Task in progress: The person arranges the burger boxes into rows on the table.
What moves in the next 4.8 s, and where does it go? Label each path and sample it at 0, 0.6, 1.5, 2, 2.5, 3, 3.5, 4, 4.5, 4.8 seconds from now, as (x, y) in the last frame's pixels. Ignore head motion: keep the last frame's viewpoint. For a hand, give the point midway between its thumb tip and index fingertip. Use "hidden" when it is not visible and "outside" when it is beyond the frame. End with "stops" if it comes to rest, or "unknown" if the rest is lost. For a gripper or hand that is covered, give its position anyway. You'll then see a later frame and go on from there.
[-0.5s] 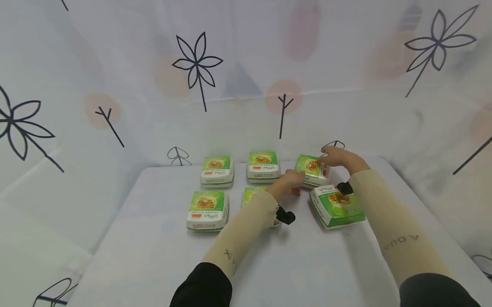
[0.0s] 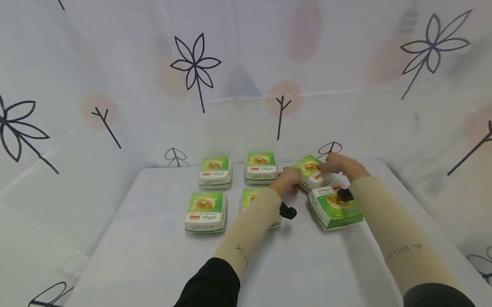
left hand: (301, 170) (312, 179) (308, 167) (305, 167) (313, 170) (322, 191) (327, 207) (327, 207) stops
right hand: (331, 165) (330, 168) (332, 164) (331, 164) (348, 165) (355, 181) (349, 189) stops

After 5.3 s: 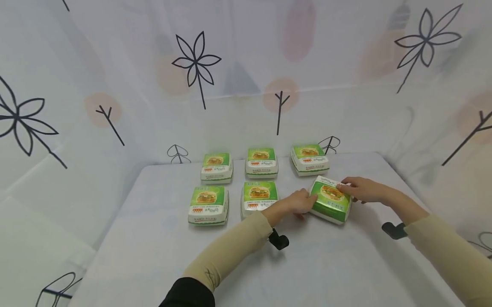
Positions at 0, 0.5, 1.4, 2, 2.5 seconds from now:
left hand: (321, 200) (319, 197) (316, 189) (314, 193) (316, 195)

